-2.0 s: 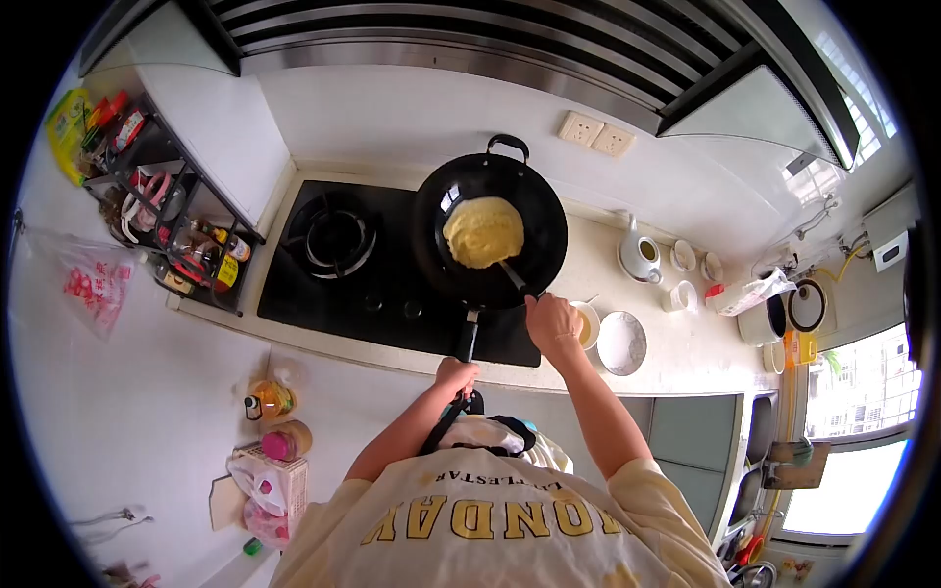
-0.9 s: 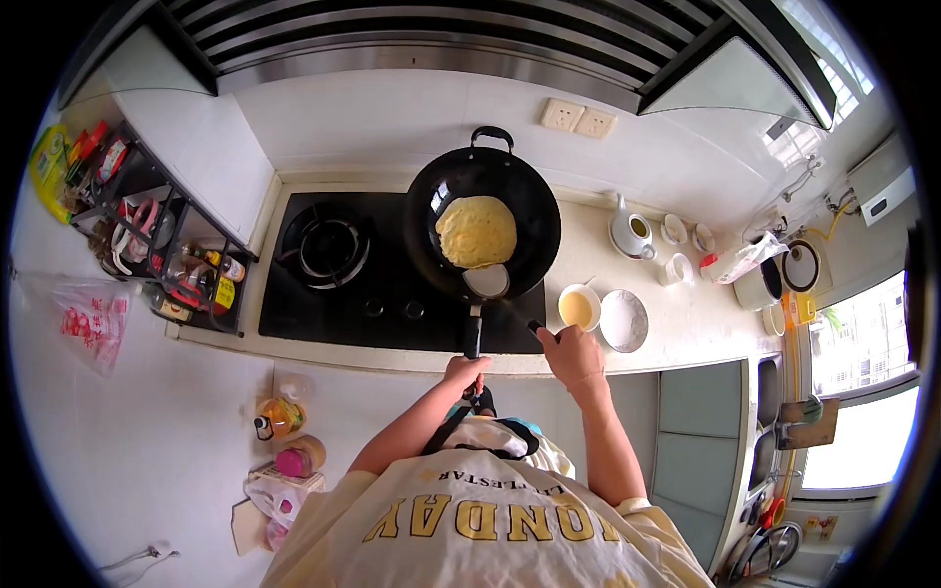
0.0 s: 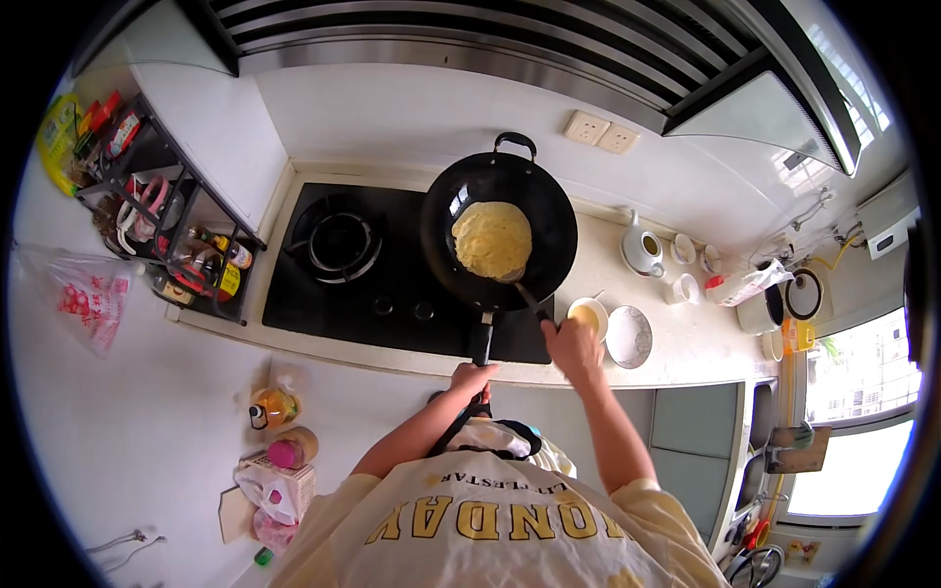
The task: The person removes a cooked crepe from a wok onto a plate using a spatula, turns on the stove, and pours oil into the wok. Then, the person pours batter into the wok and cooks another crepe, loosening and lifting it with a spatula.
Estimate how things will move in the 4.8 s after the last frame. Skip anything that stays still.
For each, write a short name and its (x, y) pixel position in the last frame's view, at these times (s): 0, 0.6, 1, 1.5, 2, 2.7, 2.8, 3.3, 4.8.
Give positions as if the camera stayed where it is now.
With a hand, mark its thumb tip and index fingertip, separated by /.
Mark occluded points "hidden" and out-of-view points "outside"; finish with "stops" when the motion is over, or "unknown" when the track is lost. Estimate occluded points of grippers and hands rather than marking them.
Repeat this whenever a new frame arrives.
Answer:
black wok: (498, 231) (501, 232) (502, 231) (511, 232) (511, 234) (511, 234) (511, 234) (511, 234) (445, 244)
metal spatula with black handle: (525, 295) (556, 268) (649, 345) (661, 373) (680, 374) (687, 354) (687, 362) (705, 367) (675, 353)
cooked yellow crepe: (491, 240) (525, 212) (633, 290) (638, 329) (637, 340) (632, 337) stops
left hand: (497, 366)/(489, 381) (497, 366)/(489, 383) (500, 367)/(488, 382) (494, 357)/(480, 374) (474, 400)/(465, 413) (530, 387)/(522, 401) (533, 382)/(524, 397) (554, 371)/(549, 374) (489, 422)/(475, 437)
right hand: (546, 323)/(564, 335) (577, 320)/(569, 335) (654, 396)/(640, 407) (667, 406)/(662, 417) (691, 388)/(695, 399) (701, 348)/(705, 356) (703, 355)/(708, 363) (727, 370)/(737, 369) (668, 409)/(665, 426)

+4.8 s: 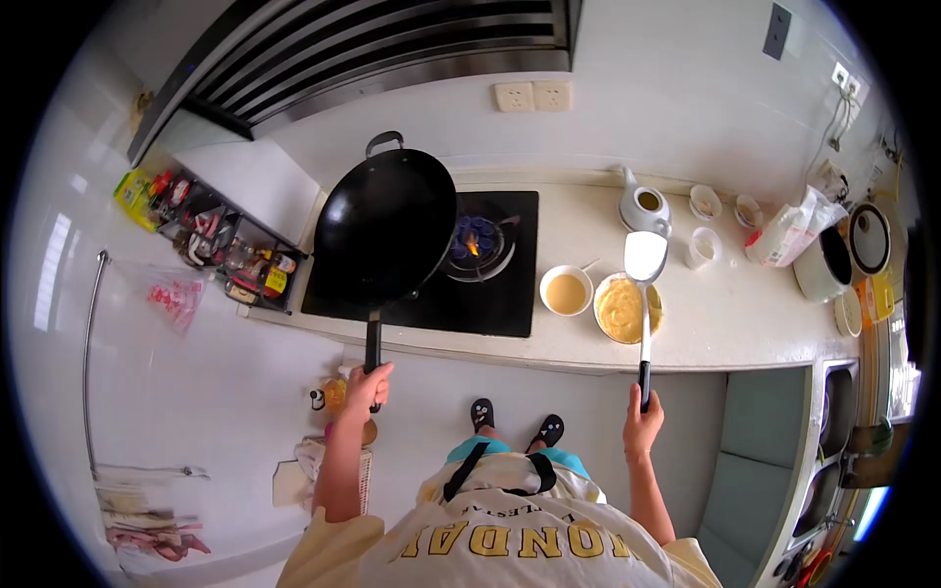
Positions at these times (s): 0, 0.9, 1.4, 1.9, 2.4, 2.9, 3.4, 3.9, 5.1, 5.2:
black wok: (385, 228) (331, 224) (334, 222) (334, 222) (334, 222) (334, 220) (345, 204) (383, 192) (381, 250) (385, 250)
metal spatula with black handle: (645, 313) (569, 356) (572, 414) (596, 498) (598, 438) (617, 350) (633, 341) (625, 331) stops
left hand: (392, 365)/(380, 377) (326, 307)/(321, 320) (393, 295)/(396, 282) (415, 293)/(405, 284) (324, 312)/(300, 298) (341, 298)/(332, 307) (380, 312)/(373, 317) (429, 305)/(423, 308) (436, 367)/(425, 369) (437, 371)/(424, 374)
right hand: (637, 385)/(640, 409) (523, 429)/(517, 450) (518, 469)/(506, 487) (535, 525)/(515, 534) (543, 482)/(536, 496) (589, 399)/(584, 423) (632, 386)/(633, 404) (631, 376)/(637, 385) (664, 218)/(660, 236) (666, 212)/(662, 229)

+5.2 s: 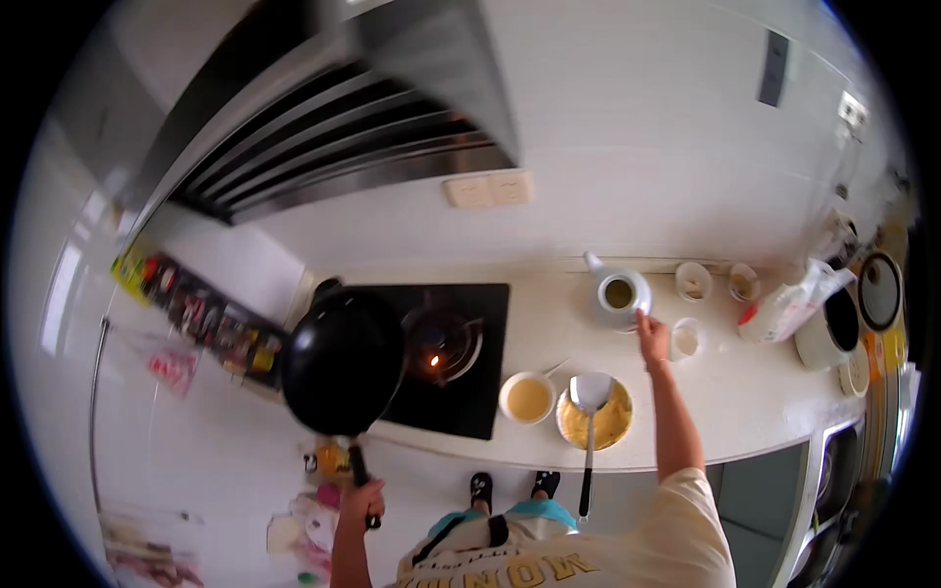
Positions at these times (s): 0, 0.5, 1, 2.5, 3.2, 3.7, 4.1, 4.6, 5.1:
black wok: (343, 362) (391, 338) (406, 335) (399, 336) (408, 333) (392, 325) (402, 331) (408, 318) (376, 315)
white ceramic oil pot: (620, 294) (494, 319) (444, 326) (623, 301) stops
left hand: (383, 483)/(372, 484) (398, 467)/(390, 467) (396, 468)/(388, 469) (414, 460)/(404, 457) (424, 453)/(415, 453) (388, 450)/(379, 453) (369, 461)/(357, 460) (399, 452)/(391, 453) (364, 443)/(358, 443)
right hand: (639, 311)/(636, 327) (529, 302)/(549, 328) (449, 307)/(478, 318) (638, 317)/(632, 334) (638, 311)/(632, 326) (622, 429)/(635, 424) (599, 486)/(616, 482) (603, 526)/(621, 525) (605, 535)/(623, 532)

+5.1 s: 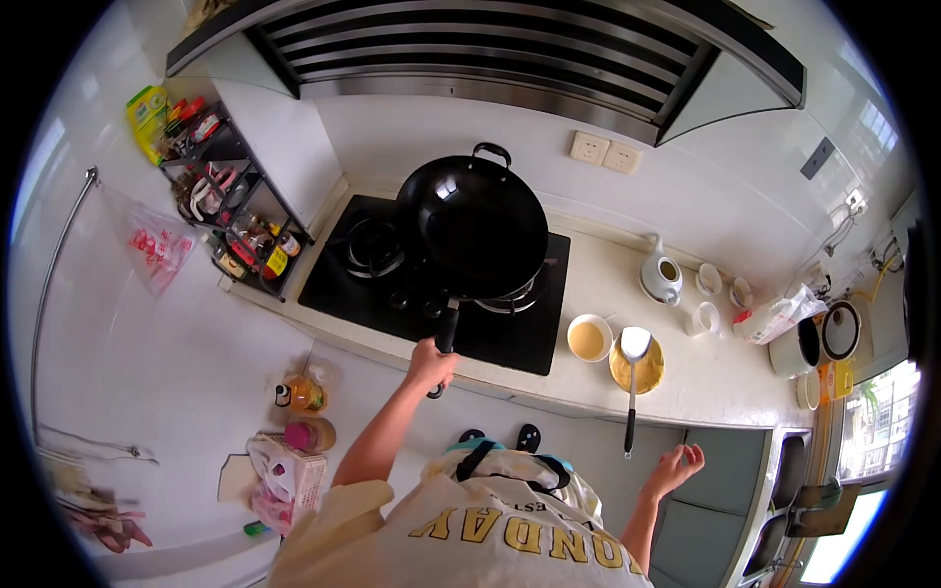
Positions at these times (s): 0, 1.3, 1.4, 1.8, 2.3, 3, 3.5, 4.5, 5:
black wok: (472, 228) (368, 219) (368, 220) (385, 248) (421, 238) (381, 235) (353, 215) (340, 210) (340, 210)
white batter bowl: (588, 338) (588, 338) (588, 338) (588, 338) (588, 338) (590, 338) (580, 337) (394, 196) (364, 195)
left hand: (455, 358)/(449, 357) (397, 352)/(390, 352) (387, 353)/(381, 354) (379, 370)/(367, 371) (449, 382)/(437, 380) (408, 365)/(396, 362) (367, 324)/(358, 326) (334, 310)/(340, 321) (327, 320)/(337, 331)
right hand: (683, 448)/(693, 446) (653, 447)/(667, 444) (646, 446)/(659, 442) (563, 370)/(565, 342) (568, 342)/(567, 330) (590, 358)/(580, 351) (585, 354)/(575, 352) (406, 207)/(400, 214) (376, 198)/(374, 205)

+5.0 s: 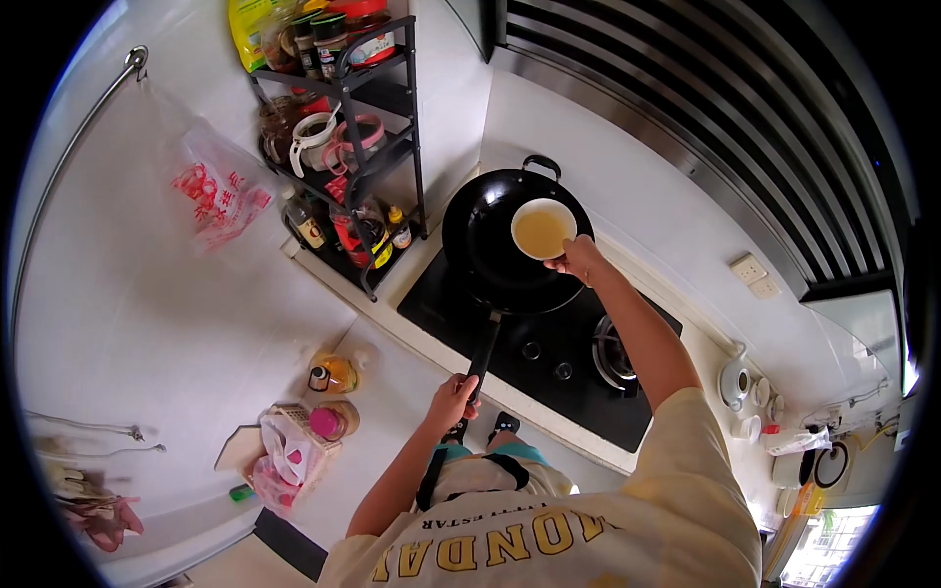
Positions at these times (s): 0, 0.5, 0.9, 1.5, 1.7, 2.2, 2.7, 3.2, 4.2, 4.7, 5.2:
left hand: (474, 377)/(474, 387) (475, 377)/(475, 388) (476, 377)/(475, 388) (485, 375)/(479, 375) (496, 367)/(485, 366) (501, 362)/(485, 371) (500, 366)/(482, 376) (500, 370)/(479, 378) stops
right hand: (564, 245)/(553, 247) (555, 243)/(551, 248) (553, 243)/(551, 248) (560, 241)/(557, 247) (562, 237)/(558, 243) (565, 233)/(562, 242) (564, 228)/(563, 236) (556, 223)/(553, 232) (551, 223)/(550, 235) (553, 227)/(554, 238) (559, 230)/(552, 237)

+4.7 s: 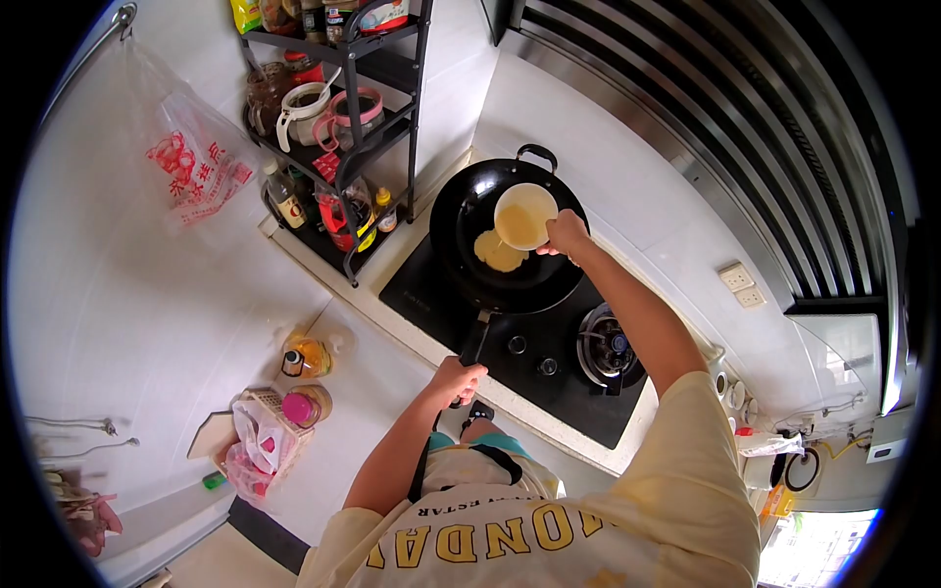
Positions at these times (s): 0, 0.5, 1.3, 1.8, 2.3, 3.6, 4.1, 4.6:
black wok: (509, 237) (509, 236) (505, 234) (508, 231) (508, 231) (509, 234) (553, 256) (630, 302)
white batter bowl: (525, 216) (534, 215) (546, 211) (557, 213) (556, 215) (549, 212) (585, 228) (671, 292)
left hand: (487, 370)/(466, 378) (486, 370)/(465, 378) (493, 364)/(470, 377) (496, 363)/(481, 371) (499, 363)/(485, 371) (493, 365)/(473, 379) (503, 388)/(487, 396) (560, 414)/(548, 418)
right hand: (551, 222)/(550, 233) (557, 225)/(548, 231) (569, 227)/(557, 233) (578, 229)/(568, 235) (577, 230)/(568, 236) (570, 225)/(563, 232) (605, 245)/(596, 251) (684, 309)/(673, 316)

